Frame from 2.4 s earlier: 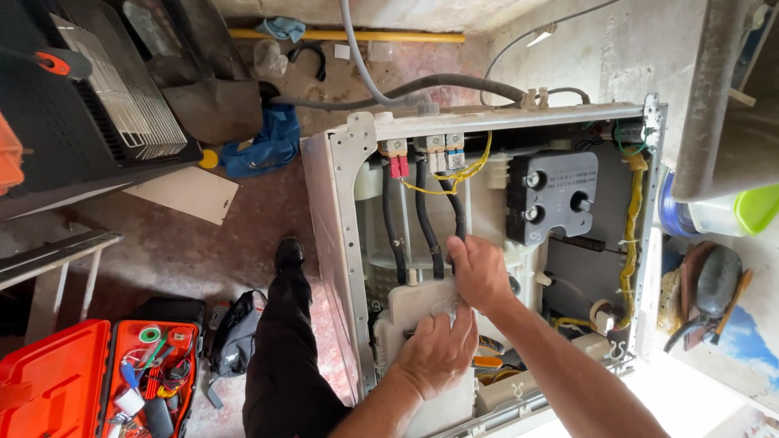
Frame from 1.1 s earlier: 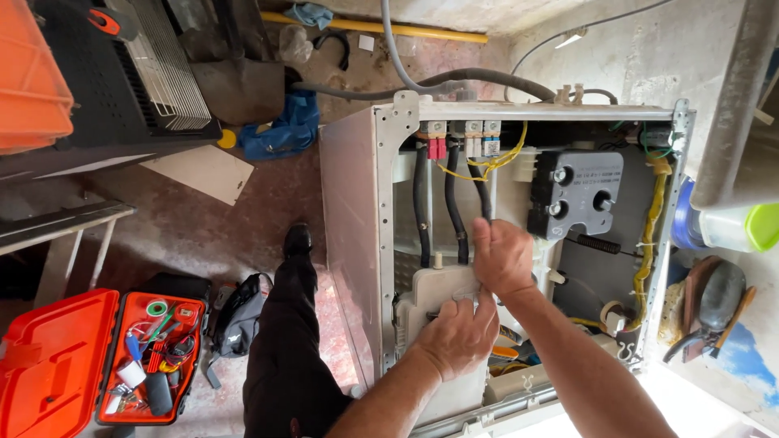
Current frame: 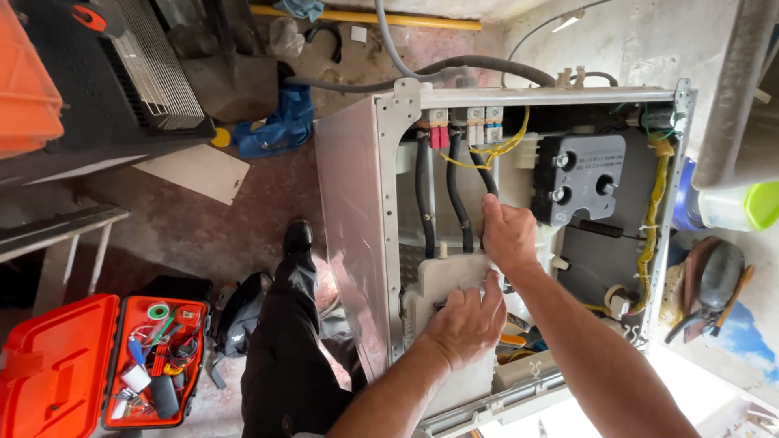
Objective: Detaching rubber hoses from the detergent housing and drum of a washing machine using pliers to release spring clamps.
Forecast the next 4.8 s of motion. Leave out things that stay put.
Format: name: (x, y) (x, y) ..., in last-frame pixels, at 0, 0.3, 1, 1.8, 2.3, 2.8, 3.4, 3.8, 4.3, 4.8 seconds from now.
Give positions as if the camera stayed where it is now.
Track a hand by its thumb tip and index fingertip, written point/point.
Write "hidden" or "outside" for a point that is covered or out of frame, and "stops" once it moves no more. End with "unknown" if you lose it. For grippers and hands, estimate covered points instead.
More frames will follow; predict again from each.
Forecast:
orange and black pliers: (512, 333) (512, 333) (512, 333) (512, 333) (500, 354) (488, 372) (506, 342) (508, 348) stops
black rubber hose: (492, 190) (492, 190) (490, 195) (492, 183) (502, 211) (502, 211) (484, 191) (485, 194) (485, 195) (478, 194)
left hand: (492, 314)/(497, 296) (495, 319)/(499, 300) (492, 324)/(501, 302) (493, 323)/(500, 302) (480, 338)/(495, 327) (545, 351)/(559, 345) (480, 263)/(482, 237) (493, 254)/(475, 235) (493, 254)/(471, 244) (476, 251)/(462, 241)
right hand: (489, 196)/(503, 235) (481, 199)/(491, 229) (481, 201)/(501, 229) (488, 190)/(493, 223) (506, 381)/(515, 317) (496, 389)/(500, 372) (510, 345)/(504, 343) (516, 344)/(507, 346) (518, 349)/(512, 348) (515, 350)/(509, 349)

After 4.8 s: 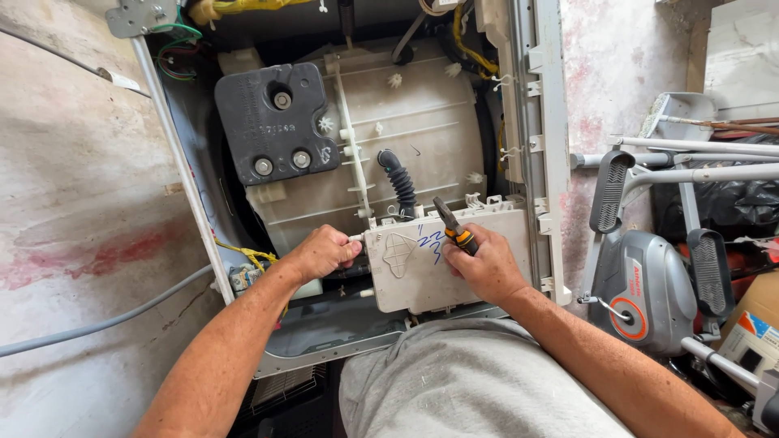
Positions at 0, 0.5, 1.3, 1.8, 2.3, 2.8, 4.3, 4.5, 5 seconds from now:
orange and black pliers: (458, 231) (456, 230) (454, 229) (457, 228) (457, 230) (457, 233) (457, 224) (450, 224) (386, 289)
black rubber hose: (353, 271) (353, 271) (317, 278) (327, 278) (328, 280) (330, 281) (325, 285) (319, 286) (280, 310)
left hand: (361, 248)/(352, 265) (360, 255)/(357, 261) (369, 279)/(360, 263) (347, 275)/(341, 265) (342, 274)/(341, 268) (340, 276)/(340, 271) (341, 277)/(334, 266) (340, 279)/(336, 264) (339, 287)/(323, 275)
right hand: (447, 247)/(448, 246) (445, 244)/(446, 243) (446, 247)/(448, 251) (448, 246)/(450, 253) (446, 246)/(447, 252) (451, 249)/(451, 250) (446, 245)/(446, 253) (442, 249)/(443, 242) (384, 310)/(401, 315)

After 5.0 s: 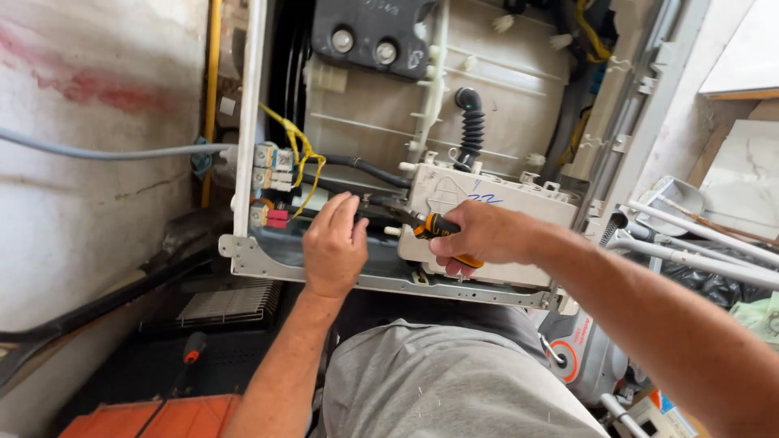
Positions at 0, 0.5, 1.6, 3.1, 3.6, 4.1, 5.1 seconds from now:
orange and black pliers: (436, 229) (399, 217) (392, 215) (365, 211) (368, 212) (499, 173) (446, 165)
black rubber hose: (346, 191) (340, 187) (335, 189) (325, 183) (328, 184) (345, 186) (336, 190)
left hand: (366, 216)/(357, 195) (364, 211)/(352, 191) (353, 211)/(334, 186) (318, 214)/(326, 196) (324, 210)/(332, 192) (379, 205)/(386, 195) (392, 201)/(373, 210)
right hand: (429, 248)/(441, 262) (396, 236)/(416, 246) (389, 227)/(400, 240) (361, 212)/(379, 224) (364, 219)/(377, 207) (481, 190)/(499, 204) (436, 176)/(459, 175)

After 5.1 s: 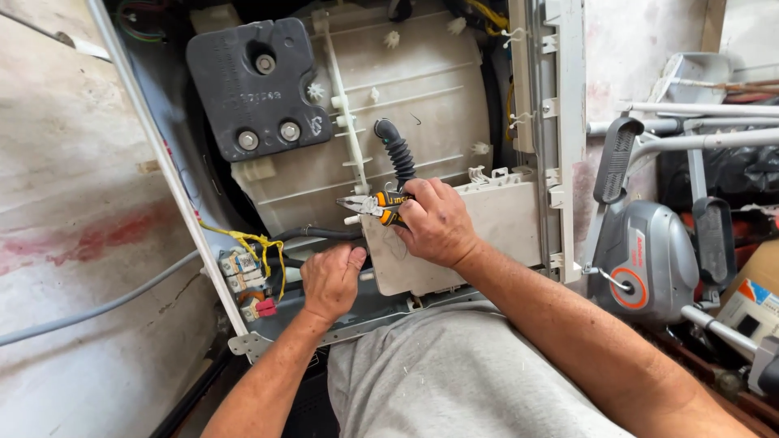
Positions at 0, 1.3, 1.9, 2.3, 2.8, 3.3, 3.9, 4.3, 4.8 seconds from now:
left hand: (362, 251)/(352, 260) (367, 247)/(364, 270) (371, 253)/(366, 261) (369, 256)/(361, 252) (369, 265)/(350, 257) (361, 245)/(364, 245) (357, 244)/(355, 260) (361, 242)/(364, 260) (358, 246)/(354, 234)

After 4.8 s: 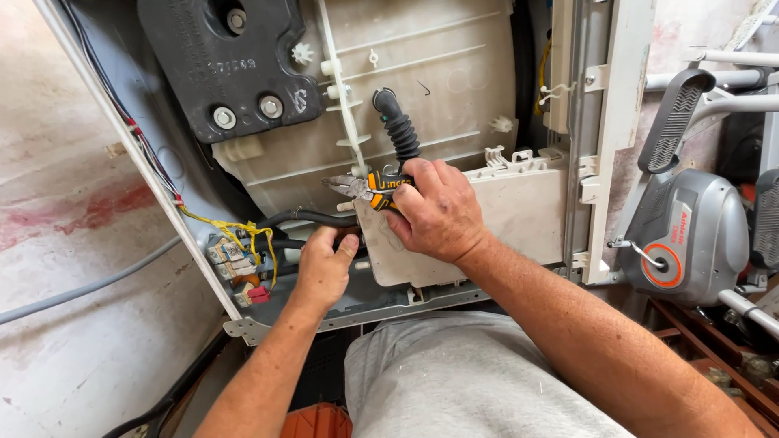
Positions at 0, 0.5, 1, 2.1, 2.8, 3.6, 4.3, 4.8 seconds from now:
left hand: (352, 236)/(350, 220) (350, 234)/(348, 248) (352, 230)/(359, 249) (352, 246)/(346, 234) (356, 237)/(352, 237) (347, 246)/(337, 239) (350, 244)/(339, 242) (353, 246)/(351, 230)
right hand: (383, 207)/(402, 197) (381, 207)/(404, 198) (381, 205)/(403, 197) (369, 214)/(397, 199) stops

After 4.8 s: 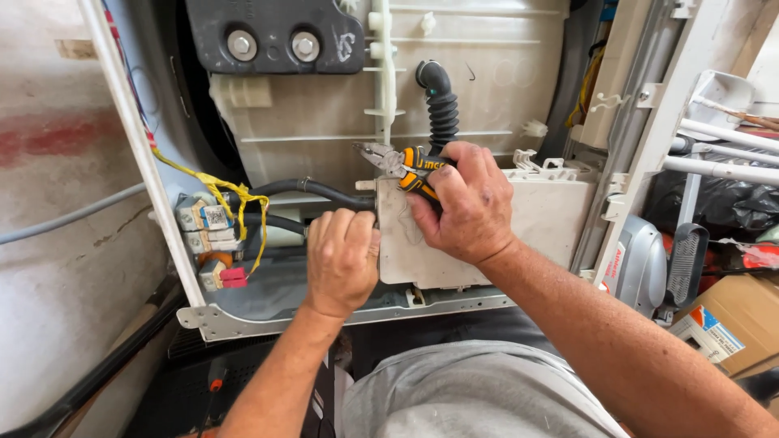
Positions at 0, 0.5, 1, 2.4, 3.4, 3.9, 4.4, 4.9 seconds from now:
left hand: (377, 233)/(370, 215) (376, 238)/(360, 225) (371, 220)/(366, 235) (376, 232)/(362, 224) (370, 215)/(357, 249) (366, 228)/(359, 253) (364, 242)/(360, 223) (361, 224)/(346, 251)
right hand: (407, 196)/(436, 184) (416, 190)/(440, 181) (421, 186)/(445, 178) (416, 188)/(441, 178) stops

